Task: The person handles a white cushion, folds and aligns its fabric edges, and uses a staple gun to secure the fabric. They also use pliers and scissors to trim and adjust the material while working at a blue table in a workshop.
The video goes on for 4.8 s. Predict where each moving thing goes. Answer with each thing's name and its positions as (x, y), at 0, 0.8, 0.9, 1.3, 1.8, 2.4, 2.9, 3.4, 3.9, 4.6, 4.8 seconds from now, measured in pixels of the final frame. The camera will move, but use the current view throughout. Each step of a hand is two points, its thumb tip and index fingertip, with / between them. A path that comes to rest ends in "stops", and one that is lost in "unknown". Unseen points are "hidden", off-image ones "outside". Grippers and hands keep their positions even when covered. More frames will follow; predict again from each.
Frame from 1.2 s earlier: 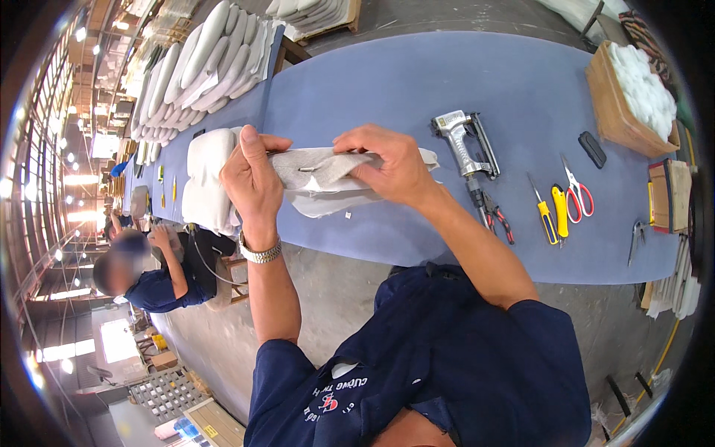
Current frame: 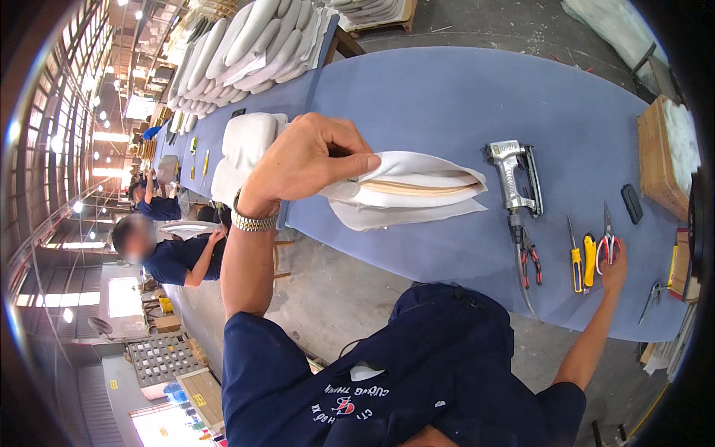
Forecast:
white fabric-covered seat cushion: (397, 188) (396, 197) (396, 199) (399, 201) (401, 203) (398, 207) (397, 198) (398, 188) (397, 187) (396, 179) (397, 179)
red and white handled scissors: (608, 239) (448, 231) (440, 233) (439, 229) (437, 231) (432, 234) (425, 222) (425, 220) (420, 218) (419, 212) (417, 210)
left hand: (373, 162)/(368, 163) (367, 176)/(360, 178) (371, 178)/(364, 180) (380, 180)/(372, 180) (384, 181)/(376, 182) (378, 176)/(365, 180) (376, 164)/(361, 169) (369, 146)/(358, 156) (371, 148)/(360, 158) (372, 135)/(361, 147) (372, 134)/(362, 147)
right hand: (609, 262)/(618, 241) (429, 270)/(437, 217) (425, 271)/(433, 219) (425, 266)/(426, 215) (419, 260)/(425, 222) (416, 267)/(426, 226) (408, 249)/(418, 209) (407, 254)/(419, 214) (401, 251)/(412, 214) (403, 244)/(415, 203) (399, 242)/(411, 201)

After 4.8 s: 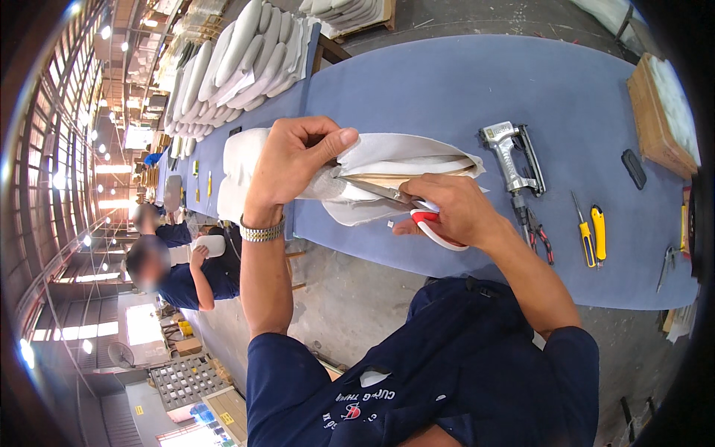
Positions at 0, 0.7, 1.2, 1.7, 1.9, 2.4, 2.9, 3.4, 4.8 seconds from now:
white fabric-covered seat cushion: (387, 174) (387, 140) (393, 157) (373, 152) (342, 178) (403, 242) (393, 243) (389, 239) (401, 240)
red and white handled scissors: (410, 202) (560, 197) (577, 212) stops
left hand: (355, 133)/(349, 148) (312, 39)/(336, 82) (310, 50)/(338, 98) (307, 143)/(291, 111) (279, 135)/(283, 98) (429, 176)/(445, 169) (433, 197)/(445, 173) (431, 219)/(442, 178) (487, 168)/(499, 155)
right hand: (399, 237)/(406, 195) (557, 207)/(568, 189) (430, 161)/(432, 120) (412, 147)/(394, 125) (359, 166)/(352, 147) (449, 203)/(450, 207) (454, 200)/(460, 185) (450, 199)/(456, 185) (439, 207)/(474, 200)

